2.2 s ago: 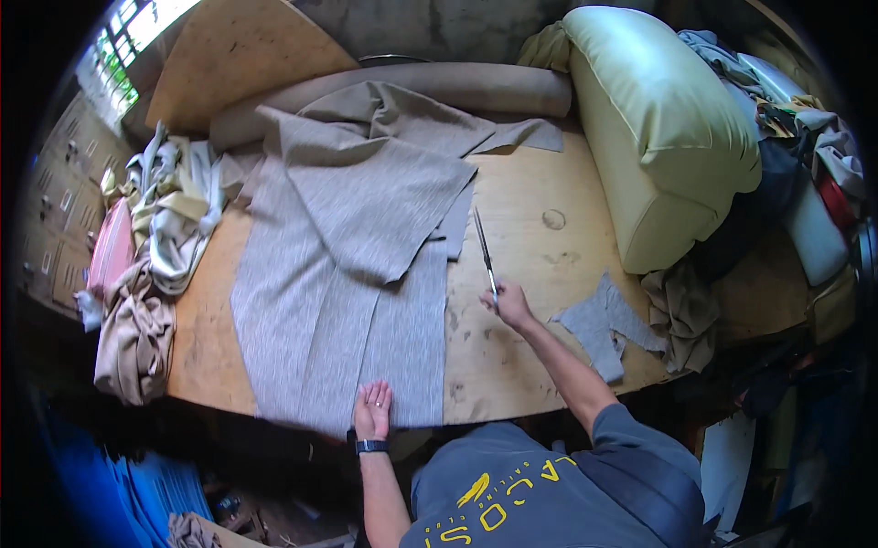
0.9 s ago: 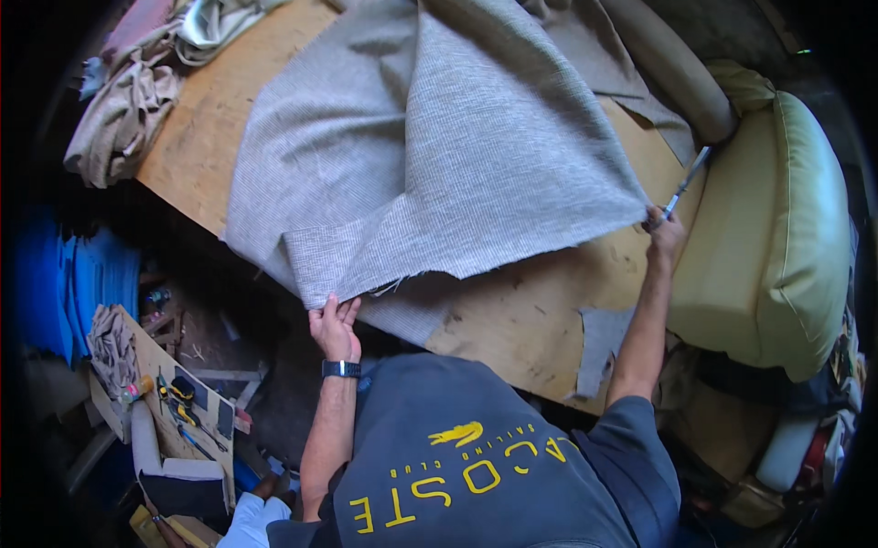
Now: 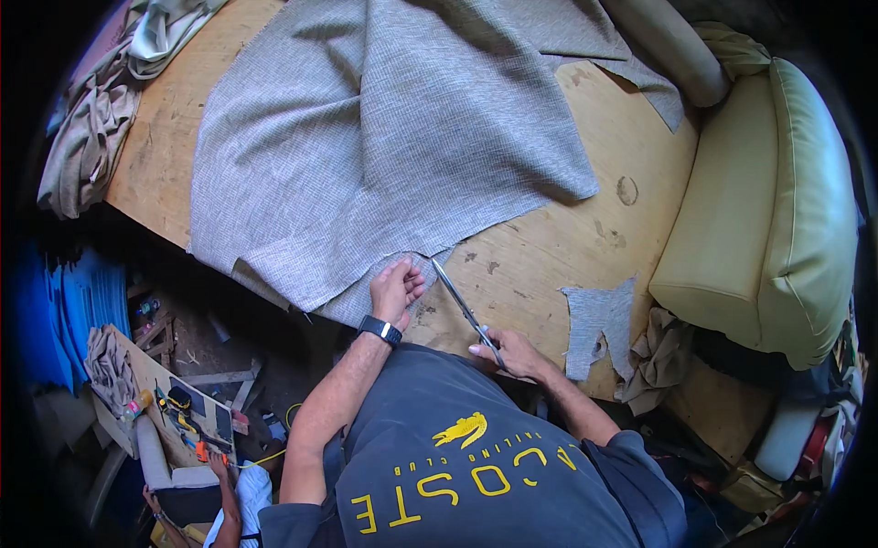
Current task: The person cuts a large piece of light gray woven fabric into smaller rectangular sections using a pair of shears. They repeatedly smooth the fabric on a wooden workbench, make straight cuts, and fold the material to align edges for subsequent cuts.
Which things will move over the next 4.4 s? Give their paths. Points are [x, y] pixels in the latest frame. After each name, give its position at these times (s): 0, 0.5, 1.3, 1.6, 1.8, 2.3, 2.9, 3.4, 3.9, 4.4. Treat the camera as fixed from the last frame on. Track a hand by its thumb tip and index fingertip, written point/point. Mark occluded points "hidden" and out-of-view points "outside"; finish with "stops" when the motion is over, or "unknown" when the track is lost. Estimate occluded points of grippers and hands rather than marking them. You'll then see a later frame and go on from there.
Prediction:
metal fabric shears: [469, 316] [455, 291] [454, 286] [447, 271] [445, 268] [436, 238] [437, 230] [434, 213] [467, 215] [462, 158]
large light gray woven fabric: [384, 164] [379, 161] [382, 155] [380, 151] [379, 148] [376, 145] [371, 147] [368, 149] [362, 139] [337, 142]
left hand: [407, 260]/[412, 262] [419, 254]/[421, 260] [421, 259]/[423, 264] [422, 261]/[425, 266] [422, 265]/[424, 270] [423, 270]/[426, 275] [428, 275]/[430, 280] [428, 278]/[429, 282] [411, 220]/[379, 197] [415, 233]/[413, 216]
right hand: [471, 350]/[488, 349] [454, 324]/[470, 326] [450, 322]/[471, 322] [445, 312]/[465, 309] [441, 305]/[458, 303] [431, 279]/[452, 278] [434, 266]/[450, 272] [430, 244]/[449, 256] [478, 249]/[500, 244] [494, 187]/[523, 145]

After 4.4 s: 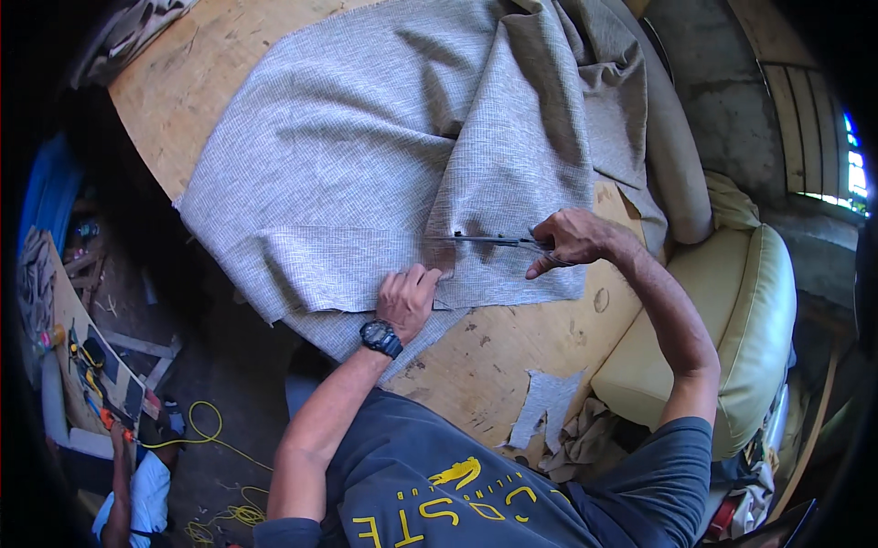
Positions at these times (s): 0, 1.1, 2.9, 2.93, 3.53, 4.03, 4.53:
metal fabric shears: [510, 242] [516, 262] [472, 327] [464, 326] [480, 326] [486, 344] [486, 344]
large light gray woven fabric: [398, 171] [389, 197] [397, 165] [394, 164] [380, 175] stops
cut strip of gray fabric: hidden hidden hidden hidden [363, 386] [498, 485] outside
left hand: [432, 289]/[437, 273] [450, 330]/[459, 312] [412, 364]/[422, 354] [413, 367]/[423, 358] [398, 413]/[409, 407] [357, 509]/[380, 461] [331, 467]/[327, 458]
right hand: [534, 281]/[562, 251] [542, 289]/[575, 262] [483, 367]/[506, 346] [477, 365]/[500, 343] [488, 363]/[503, 342] [485, 488]/[493, 465] outside

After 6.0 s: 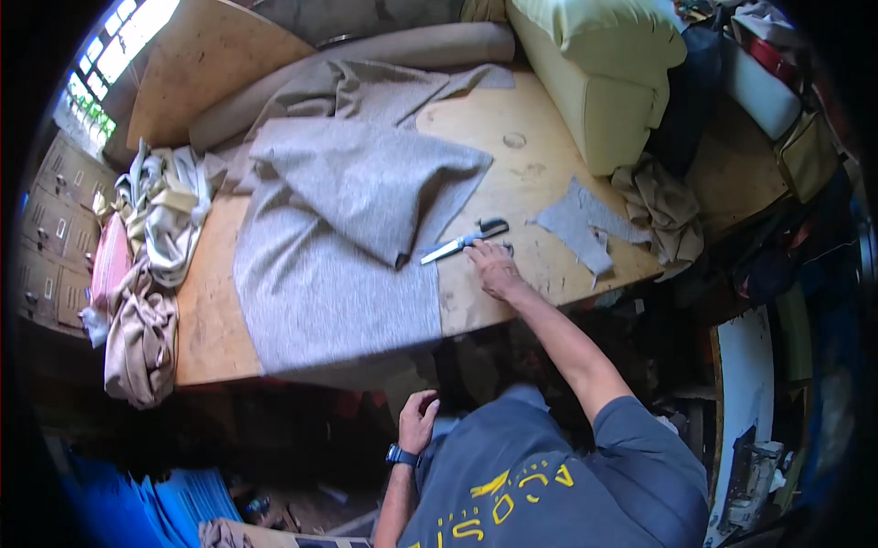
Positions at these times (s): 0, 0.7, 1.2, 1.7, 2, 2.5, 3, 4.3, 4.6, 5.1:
metal fabric shears: [469, 241] [561, 220] stops
large light gray woven fabric: [350, 226] [353, 200] [365, 171] [362, 240] [369, 207] [365, 169] [404, 172] [409, 200] [419, 207] [412, 202]
left hand: [435, 404]/[433, 395] [362, 352]/[348, 342] [328, 323]/[314, 318] [291, 362]/[267, 367] [285, 351]/[282, 351] [188, 81]/[183, 70] [288, 281]/[284, 285] [420, 375]/[422, 369] [449, 413]/[452, 409] [377, 297]/[405, 286]
right hand: [483, 269]/[474, 257] [390, 220]/[399, 223] [411, 16]/[417, 16] [446, 290]/[450, 299] [428, 293]/[429, 300] [454, 31]/[458, 29] [502, 288]/[499, 292] [485, 392]/[479, 389] [513, 350]/[499, 343] [485, 369]/[467, 349]

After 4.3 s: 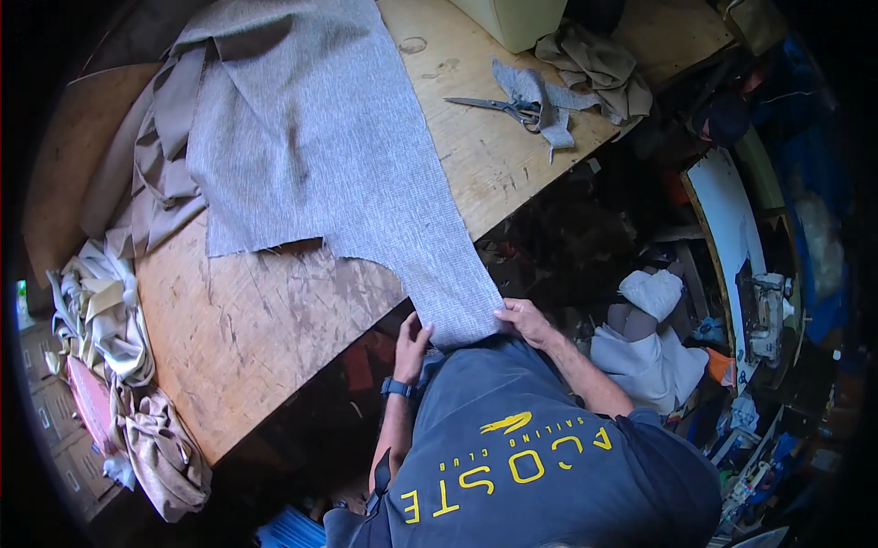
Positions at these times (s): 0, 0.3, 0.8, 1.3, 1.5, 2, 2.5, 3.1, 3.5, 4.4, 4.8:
large light gray woven fabric: [329, 151] [346, 154] [339, 154] [320, 171] [350, 215] [369, 239] [348, 204] [314, 126] [321, 128] [325, 122] [324, 145]
left hand: [423, 323]/[421, 315] [471, 349]/[471, 343] [361, 294]/[387, 264] [418, 347]/[441, 320] [463, 368]/[499, 356] [508, 425]/[514, 413] [486, 428]/[501, 400] [214, 22]/[228, 33] [379, 276]/[366, 274] [414, 291]/[414, 292] [413, 298]/[409, 293]
right hand: [496, 312]/[487, 311] [511, 263]/[493, 260] [495, 298]/[466, 283] [550, 348]/[547, 353] [581, 398]/[576, 405] [566, 419]/[555, 419] [507, 402]/[500, 383] [440, 183]/[433, 181] [450, 241]/[455, 234] [475, 248]/[475, 245] [522, 136]/[516, 123]

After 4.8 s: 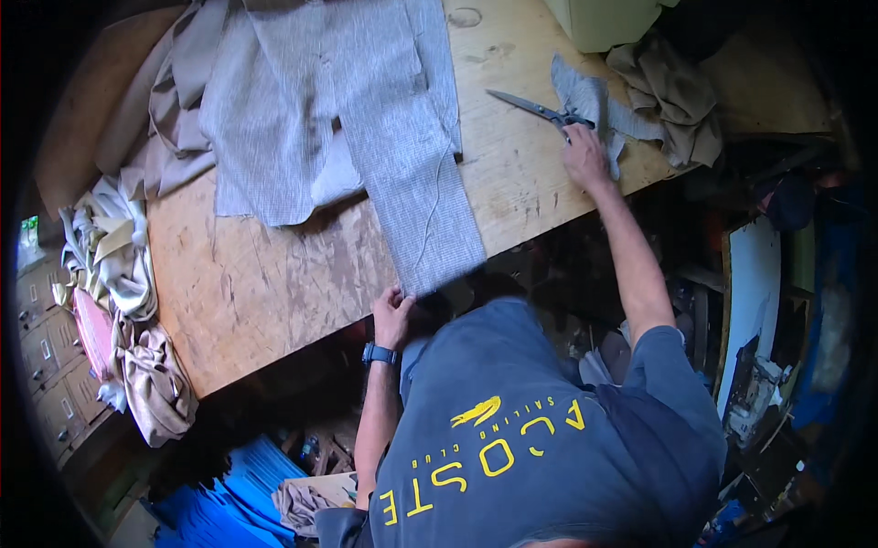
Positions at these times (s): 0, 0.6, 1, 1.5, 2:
metal fabric shears: [551, 116] [558, 199] [515, 317] [453, 343] [432, 340]
large light gray woven fabric: [343, 123] [348, 133] [338, 99] [338, 85] [352, 109]
left hand: [411, 295]/[408, 287] [447, 337]/[443, 330] [390, 260]/[389, 252] [403, 239]/[398, 242] [405, 258]/[400, 254]
right hand: [569, 149]/[567, 132] [568, 231]/[574, 216] [512, 314]/[511, 319] [445, 374]/[457, 358] [428, 364]/[437, 350]

